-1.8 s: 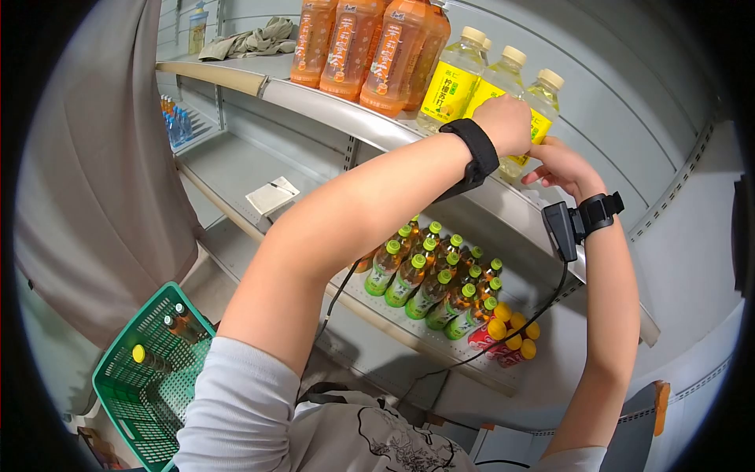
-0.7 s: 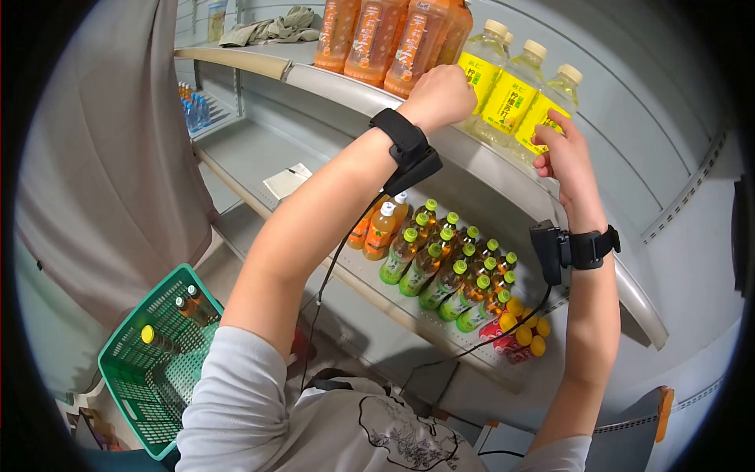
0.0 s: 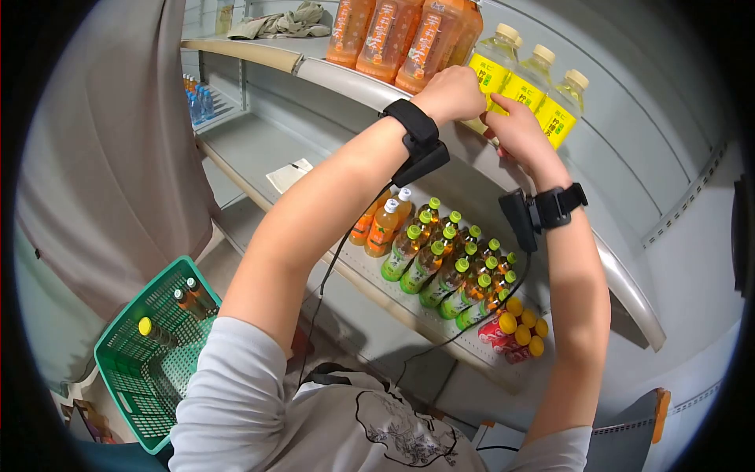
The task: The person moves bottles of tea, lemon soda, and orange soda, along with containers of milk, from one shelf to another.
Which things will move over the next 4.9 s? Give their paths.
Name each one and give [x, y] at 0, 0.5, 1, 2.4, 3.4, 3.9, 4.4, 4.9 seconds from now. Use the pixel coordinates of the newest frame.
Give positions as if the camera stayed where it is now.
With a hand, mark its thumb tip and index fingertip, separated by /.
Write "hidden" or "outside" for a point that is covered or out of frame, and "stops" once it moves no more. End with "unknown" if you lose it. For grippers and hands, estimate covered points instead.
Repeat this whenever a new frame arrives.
left hand: [480, 100]/[471, 92] [472, 87]/[463, 93] [451, 119]/[447, 120] [550, 394]/[548, 400] outside unknown
right hand: [485, 116]/[491, 99] [515, 117]/[521, 107] [603, 298]/[601, 284] outside unknown

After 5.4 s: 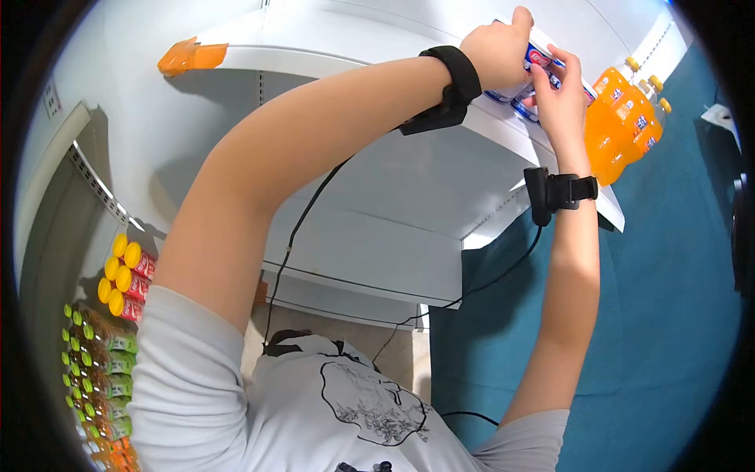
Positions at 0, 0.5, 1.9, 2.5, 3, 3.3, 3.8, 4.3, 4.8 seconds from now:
left hand: [531, 76]/[523, 28] [541, 86]/[533, 17] unknown
right hand: [534, 66]/[548, 52] [560, 69]/[576, 54] unknown

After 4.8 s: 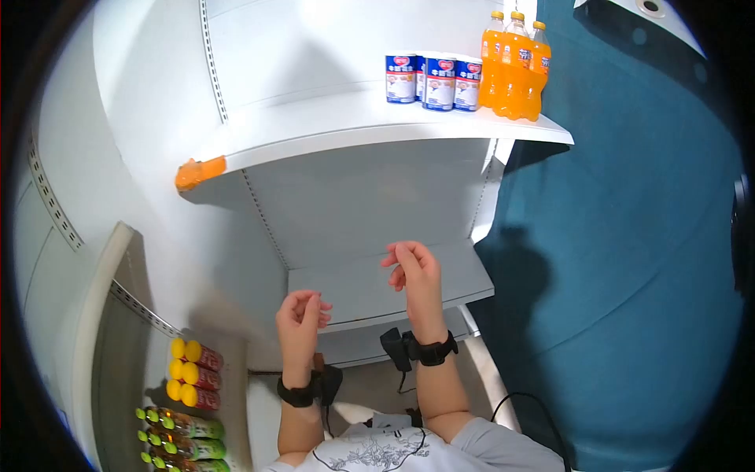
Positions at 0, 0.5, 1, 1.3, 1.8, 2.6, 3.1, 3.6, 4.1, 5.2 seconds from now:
blue and white peanut milk can: [439, 83] [439, 83] [441, 85] [439, 84] [438, 86] [408, 142] [228, 256] hidden hidden hidden
left hand: [315, 297]/[318, 295] [462, 188]/[458, 189] [441, 82]/[430, 79] [448, 77]/[433, 86] [451, 79]/[426, 75] [426, 160]/[380, 131] [258, 286]/[190, 274] unknown
right hand: [403, 247]/[391, 250] [491, 161]/[485, 166] [458, 81]/[459, 80] [448, 86]/[455, 75] [444, 86]/[456, 73] [429, 163]/[434, 129] [260, 279]/[255, 227] unknown

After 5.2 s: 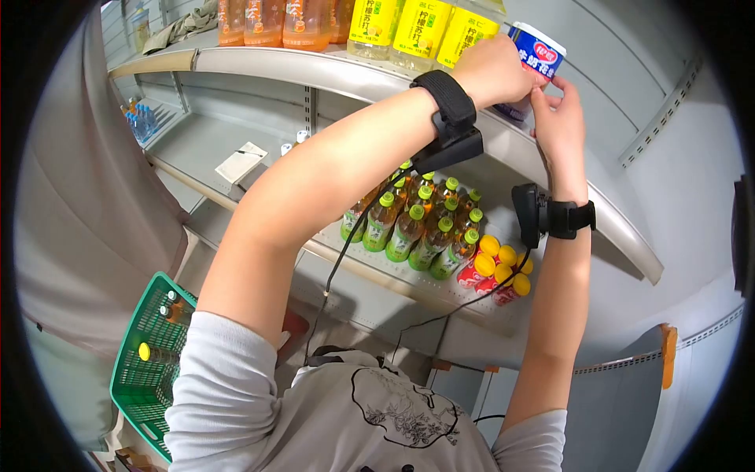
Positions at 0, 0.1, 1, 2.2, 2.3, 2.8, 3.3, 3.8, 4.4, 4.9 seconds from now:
left hand: [540, 88]/[503, 61] [535, 90]/[503, 60] [541, 345]/[542, 346] outside unknown
right hand: [532, 89]/[550, 83] [539, 96]/[556, 88] [569, 405]/[578, 407] unknown

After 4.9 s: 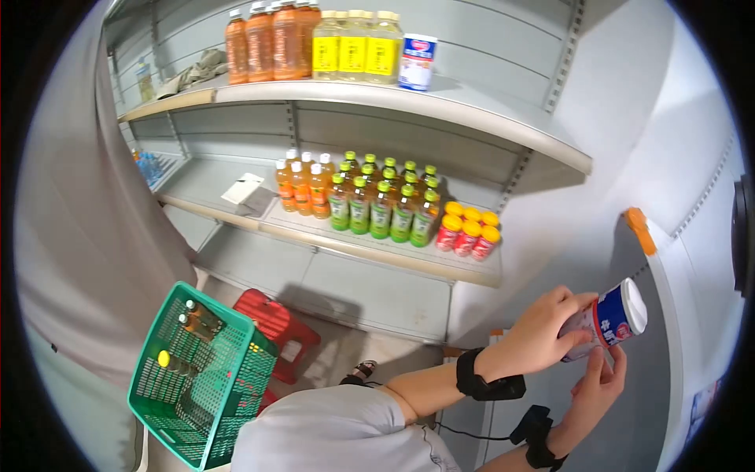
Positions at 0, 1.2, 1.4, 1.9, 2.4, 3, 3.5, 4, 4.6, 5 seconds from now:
blue and white peanut milk can: [604, 321] [462, 66] [457, 71] [455, 69] [455, 62] [452, 59] [450, 68] stops
left hand: [585, 336]/[592, 297] [454, 65]/[445, 59] [450, 73]/[442, 66] [446, 77]/[433, 75] [444, 66]/[438, 65] [451, 68]/[444, 74] [441, 167]/[448, 177] [530, 260]/[531, 270] [611, 403]/[607, 409] [649, 467]/outside
right hand: [602, 346]/[609, 341] [461, 67]/[472, 76] [457, 72]/[468, 79] [456, 75]/[470, 82] [451, 67]/[463, 80] [464, 62]/[468, 75] [543, 213]/[537, 215] [589, 356]/[582, 353] outside unknown

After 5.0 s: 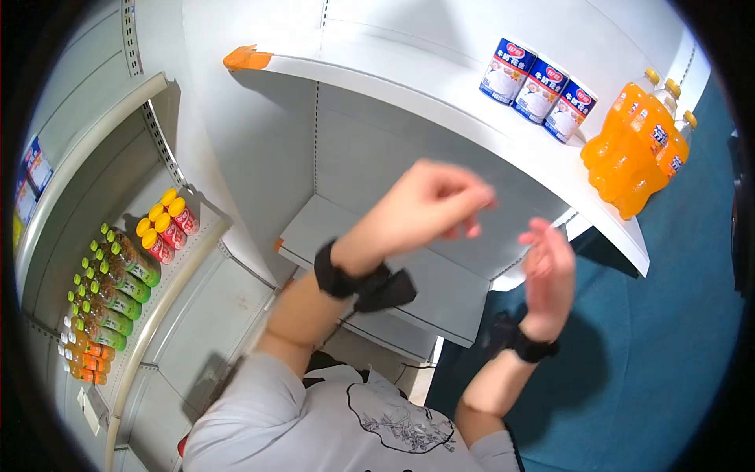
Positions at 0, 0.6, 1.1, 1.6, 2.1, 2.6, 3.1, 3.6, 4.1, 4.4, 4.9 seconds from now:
blue and white peanut milk can: [506, 71] [506, 71] [508, 73] [505, 76] [508, 84] [472, 78] [79, 124] hidden hidden hidden hidden
left hand: [491, 194]/[493, 209] [507, 59]/[487, 54] [521, 76]/[503, 69] [517, 70]/[490, 61] [519, 84]/[490, 68] [472, 83]/[430, 60] [64, 144]/[65, 131] unknown
right hand: [553, 229]/[536, 223] [532, 69]/[529, 77] [519, 71]/[516, 78] [522, 69]/[520, 80] [528, 77]/[523, 91] [499, 73]/[502, 82] [79, 111]/[103, 97] unknown

